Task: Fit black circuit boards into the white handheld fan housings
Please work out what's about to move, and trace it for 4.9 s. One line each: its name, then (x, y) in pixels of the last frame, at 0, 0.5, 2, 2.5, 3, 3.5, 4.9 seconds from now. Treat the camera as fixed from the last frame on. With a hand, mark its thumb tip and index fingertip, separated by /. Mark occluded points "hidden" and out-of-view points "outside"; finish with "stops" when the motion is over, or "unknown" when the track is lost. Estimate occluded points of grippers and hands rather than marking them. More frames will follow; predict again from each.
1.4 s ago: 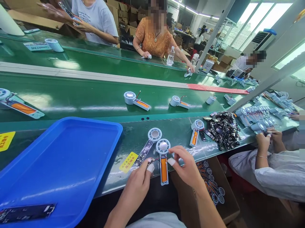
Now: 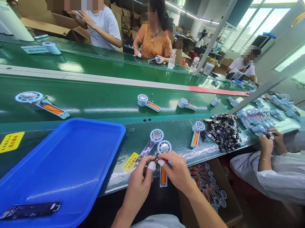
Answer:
black circuit board: (149, 163) (149, 164) (150, 167) (151, 164) (150, 163) (154, 160) (177, 185)
left hand: (152, 164)/(155, 160) (151, 166)/(153, 158) (151, 168)/(156, 159) (148, 170)/(157, 158) (148, 167)/(151, 154) (151, 168)/(157, 158) (163, 160)/(168, 161)
right hand: (162, 159)/(155, 159) (162, 158)/(156, 160) (165, 158)/(159, 158) (166, 161)/(162, 162) (166, 160)/(157, 158) (162, 159)/(155, 158) (167, 171)/(161, 179)

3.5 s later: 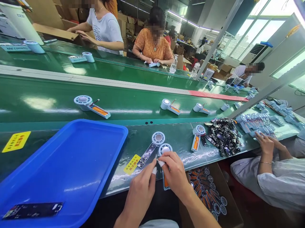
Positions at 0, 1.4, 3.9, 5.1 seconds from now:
white handheld fan housing: (165, 161) (168, 166) (163, 159) (174, 148)
black circuit board: (155, 162) (179, 187) (167, 166) (175, 154)
left hand: (152, 171)/(158, 161) (165, 162)/(169, 163) (160, 164)/(161, 156) (164, 160)/(166, 151)
right hand: (164, 161)/(156, 161) (169, 173)/(163, 181) (166, 171)/(164, 173) (177, 166)/(180, 149)

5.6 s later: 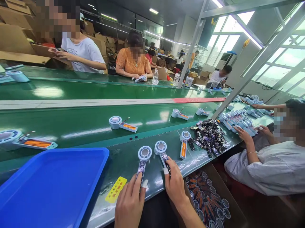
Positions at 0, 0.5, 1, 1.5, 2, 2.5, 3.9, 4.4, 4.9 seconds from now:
white handheld fan housing: (163, 156) (182, 155) (178, 153) (164, 145) (163, 144) (166, 145) (161, 105) (165, 104) (165, 104)
white fan housing with circuit board: (142, 164) (145, 164) (147, 164) (145, 160) (145, 158) (147, 158) (157, 108) (160, 106) (160, 106)
white handheld fan housing: (23, 141) (23, 141) (23, 141) (23, 141) (23, 141) (23, 141) (23, 141) (23, 141) (77, 145)
white handheld fan housing: (122, 124) (122, 124) (122, 124) (122, 124) (122, 124) (122, 124) (122, 124) (133, 113) (141, 122)
right hand: (169, 171)/(166, 159) (165, 175)/(163, 161) (164, 173)/(162, 160) (167, 168)/(164, 160) (167, 168)/(164, 160) (167, 168)/(164, 159) (160, 113)/(163, 110) (133, 122)/(135, 120) unknown

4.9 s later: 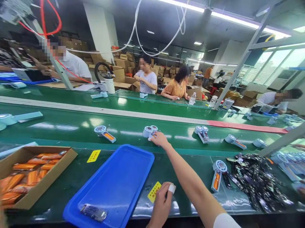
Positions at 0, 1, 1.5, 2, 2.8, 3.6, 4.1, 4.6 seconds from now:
white handheld fan housing: (155, 146) (185, 171) (186, 170) (188, 171) (187, 182) (185, 183) stops
white handheld fan housing: (178, 141) (191, 164) stops
black circuit board: (93, 212) (98, 215) (116, 182) (139, 184) (178, 186) (167, 183) stops
left hand: (171, 185)/(176, 190) (88, 207)/(90, 207) (115, 183)/(112, 180) unknown

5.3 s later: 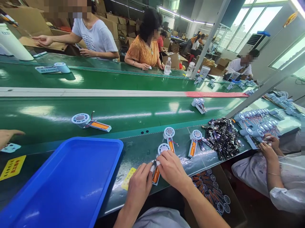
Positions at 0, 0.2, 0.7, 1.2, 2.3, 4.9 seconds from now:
black circuit board: (153, 164) (152, 162) (148, 169) (150, 169) (148, 166) hidden
left hand: (151, 169)/(155, 165) (151, 167)/(156, 168) (150, 171)/(154, 165) (147, 174)/(158, 162) (154, 166)/(154, 168) unknown
right hand: (159, 161)/(157, 165) (160, 159)/(155, 159) (170, 161)/(166, 156) (167, 169)/(158, 165) (158, 165)/(153, 166) unknown

